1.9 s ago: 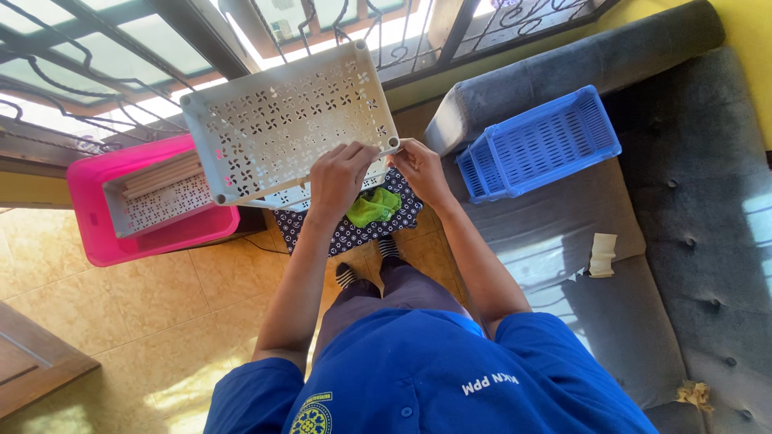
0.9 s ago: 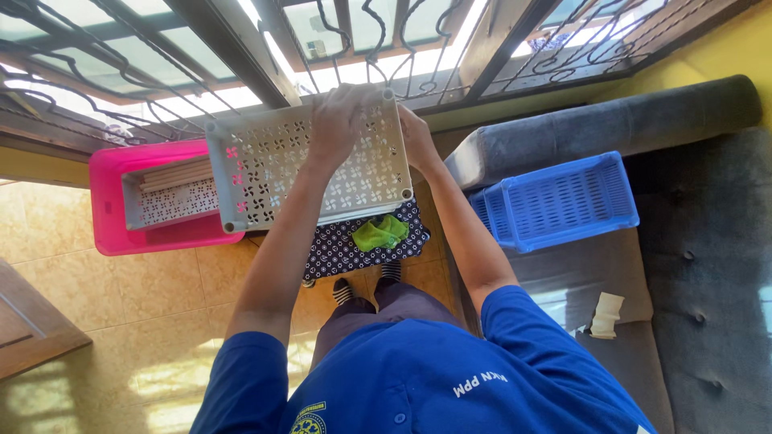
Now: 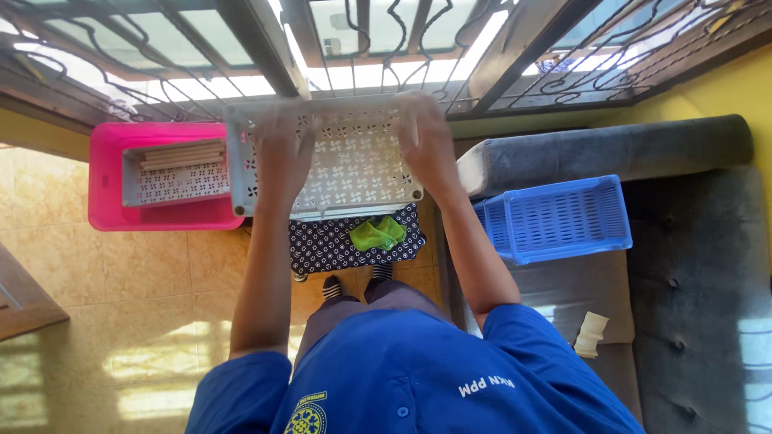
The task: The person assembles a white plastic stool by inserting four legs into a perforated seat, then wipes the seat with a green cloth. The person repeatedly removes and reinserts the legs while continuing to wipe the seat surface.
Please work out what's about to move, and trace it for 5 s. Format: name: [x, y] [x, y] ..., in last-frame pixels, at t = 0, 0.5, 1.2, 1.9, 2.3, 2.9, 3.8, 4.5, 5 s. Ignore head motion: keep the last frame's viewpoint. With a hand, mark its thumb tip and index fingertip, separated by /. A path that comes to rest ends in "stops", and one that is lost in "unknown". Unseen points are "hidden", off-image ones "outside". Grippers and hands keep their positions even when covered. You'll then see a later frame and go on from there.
white plastic tube leg: hidden hidden hidden hidden hidden hidden [131, 161] [119, 139] [236, 133]
left hand: [318, 123]/[300, 100] [297, 167]/[278, 138] [271, 154]/[258, 138] [0, 258]/[5, 253] outside [18, 183]/[30, 180] [46, 178]/[56, 176] [28, 125]/[31, 104] [202, 198]/[191, 159]
right hand: [400, 124]/[403, 102] [371, 163]/[369, 142] [349, 165]/[346, 140] [110, 214]/[97, 196] [86, 198]/[77, 190] [153, 164]/[147, 160] [159, 166]/[157, 163] [149, 165]/[140, 150] [228, 172]/[224, 156]

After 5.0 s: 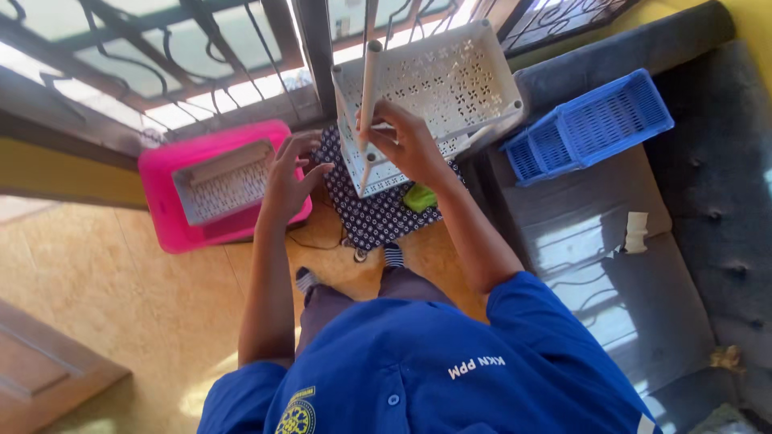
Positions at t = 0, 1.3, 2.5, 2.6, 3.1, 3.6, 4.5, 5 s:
white plastic tube leg: [368, 96] [347, 131] [343, 157] stops
left hand: [332, 171]/[317, 136] [344, 181]/[330, 141] [313, 154]/[320, 127] [303, 150]/[309, 128] [235, 181]/[241, 168] [134, 229]/[136, 215] [120, 217]/[110, 207] [123, 214]/[116, 204]
right hand: [363, 135]/[360, 121] [344, 164]/[334, 145] [359, 179]/[357, 159] [366, 179]/[373, 168] [307, 242]/[309, 233] [207, 209]/[208, 204] [218, 183]/[211, 174] [218, 191]/[212, 182]

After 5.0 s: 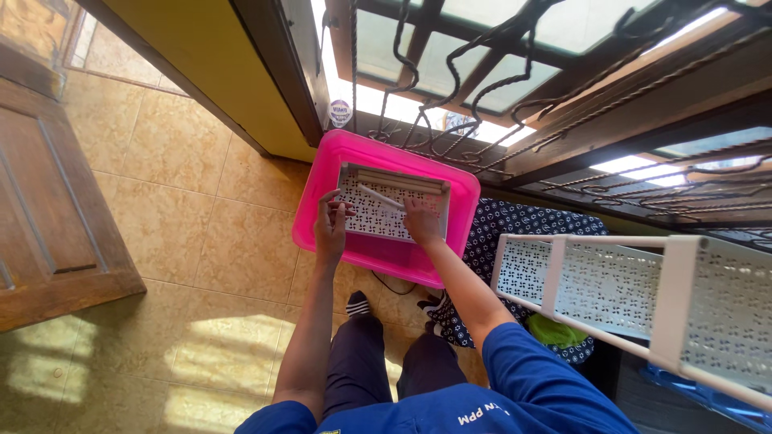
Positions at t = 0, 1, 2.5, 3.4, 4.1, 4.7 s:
white plastic tube leg: [384, 199] [536, 289] outside outside outside outside
left hand: [341, 206]/[339, 192] [471, 250]/[474, 236] outside outside outside outside
right hand: [407, 215]/[407, 204] [531, 326]/[541, 318] outside outside outside outside

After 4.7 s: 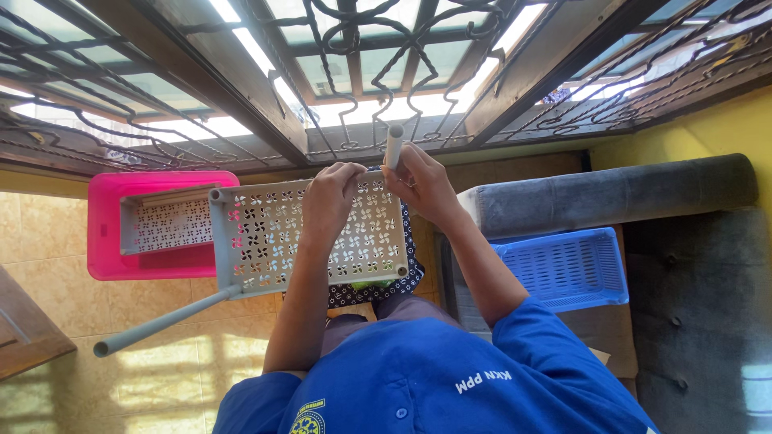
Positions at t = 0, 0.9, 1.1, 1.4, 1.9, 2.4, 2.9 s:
white plastic tube leg: [393, 147] [421, 147] [421, 147] [421, 147] [421, 147] [421, 147] hidden
left hand: [357, 174]/[362, 169] [357, 180]/[352, 169] [337, 217]/[333, 207] [269, 300]/[264, 294] [96, 339]/[96, 339] [33, 281]/[35, 284] [30, 211]/[35, 214]
right hand: [384, 174]/[391, 162] [389, 201]/[401, 192] [363, 222]/[370, 218] [290, 275]/[297, 273] [162, 320]/[169, 320] [107, 248]/[112, 245] [112, 200]/[116, 196]

